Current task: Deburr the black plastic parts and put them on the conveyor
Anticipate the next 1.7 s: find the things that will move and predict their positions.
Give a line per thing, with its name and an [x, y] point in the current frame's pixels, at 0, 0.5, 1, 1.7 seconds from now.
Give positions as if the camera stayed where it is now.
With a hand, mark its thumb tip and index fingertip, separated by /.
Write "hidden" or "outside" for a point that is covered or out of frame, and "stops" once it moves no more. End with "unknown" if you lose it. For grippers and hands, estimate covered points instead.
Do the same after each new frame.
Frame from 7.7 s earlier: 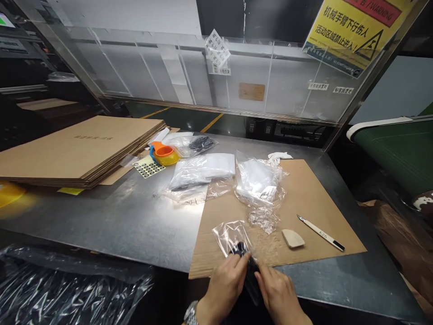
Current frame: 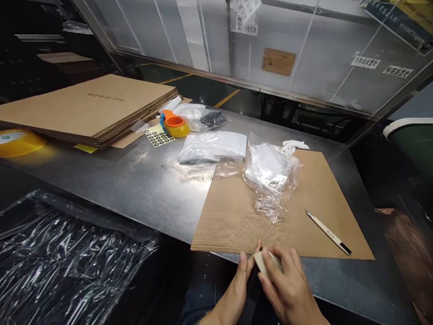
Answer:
black plastic part: [252, 296] [249, 280] [243, 268] [265, 285]
beige wedge-shaped sanding block: [265, 264] hidden hidden [301, 229]
left hand: [246, 251]/[263, 247] [249, 239]/[264, 260] [238, 239]/[246, 229] [273, 298]/[275, 284]

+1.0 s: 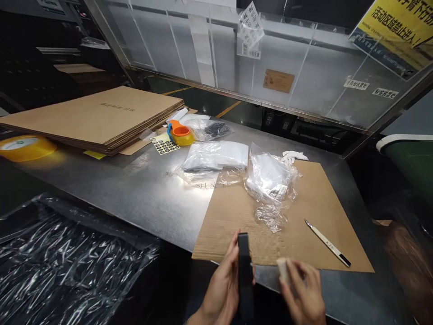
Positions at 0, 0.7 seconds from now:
black plastic part: [245, 275] [267, 293]
left hand: [240, 246]/[247, 237] [274, 305]/[275, 291]

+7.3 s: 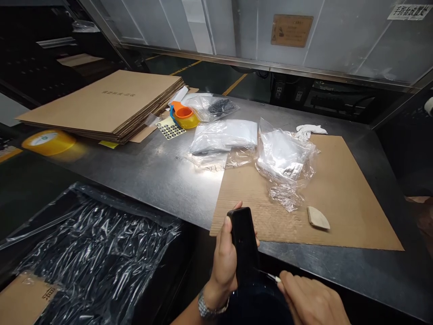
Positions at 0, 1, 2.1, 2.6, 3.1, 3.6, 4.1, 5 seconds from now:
black plastic part: [245, 248] [250, 247] [268, 268] [274, 288] [262, 264] [270, 277] [266, 273] [273, 280]
cream-handled deburring knife: hidden [280, 304] [279, 277] [302, 258] [300, 285] [298, 257] [311, 266] [307, 267]
left hand: [229, 216]/[238, 204] [236, 213]/[246, 201] [267, 231]/[279, 236] [270, 244]/[289, 280] [251, 226]/[259, 219] [264, 238]/[271, 233] [261, 234]/[283, 245] [266, 239]/[276, 234]

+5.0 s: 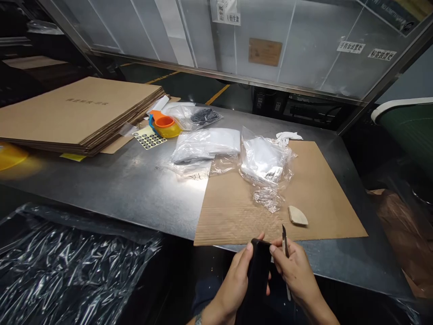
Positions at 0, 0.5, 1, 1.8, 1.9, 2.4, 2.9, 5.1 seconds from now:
black plastic part: [257, 278] [267, 248] [256, 266] [258, 271] [259, 270] [258, 272] [259, 273] hidden
cream-handled deburring knife: [286, 260] [310, 271] [280, 267] [271, 268] [272, 268] [274, 260] [271, 264] [332, 218]
left hand: [249, 240]/[260, 235] [235, 227]/[257, 226] [252, 255]/[244, 227] [254, 259]/[244, 237] [254, 259]/[245, 237] [255, 261]/[247, 239] [254, 265]/[247, 241] unknown
right hand: [268, 244]/[268, 251] [285, 267]/[281, 251] [281, 271]/[270, 253] [272, 271]/[265, 255] [272, 271]/[265, 255] [276, 264]/[267, 251] [272, 268]/[265, 252] [299, 195]/[297, 194]

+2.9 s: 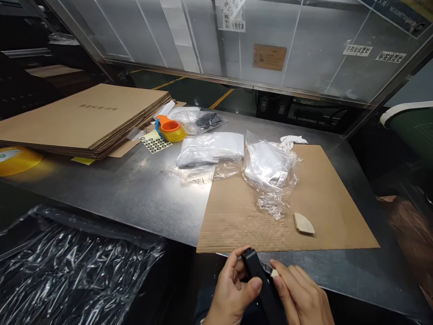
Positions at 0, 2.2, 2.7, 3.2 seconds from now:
black plastic part: [263, 287] hidden hidden [268, 221]
cream-handled deburring knife: [276, 275] [341, 227] [332, 221] [332, 221]
small clear plastic bag: hidden hidden [275, 177] [269, 191]
right hand: [277, 281]/[269, 263] [305, 202]/[302, 200] [270, 188]/[270, 192] [275, 180]/[280, 185]

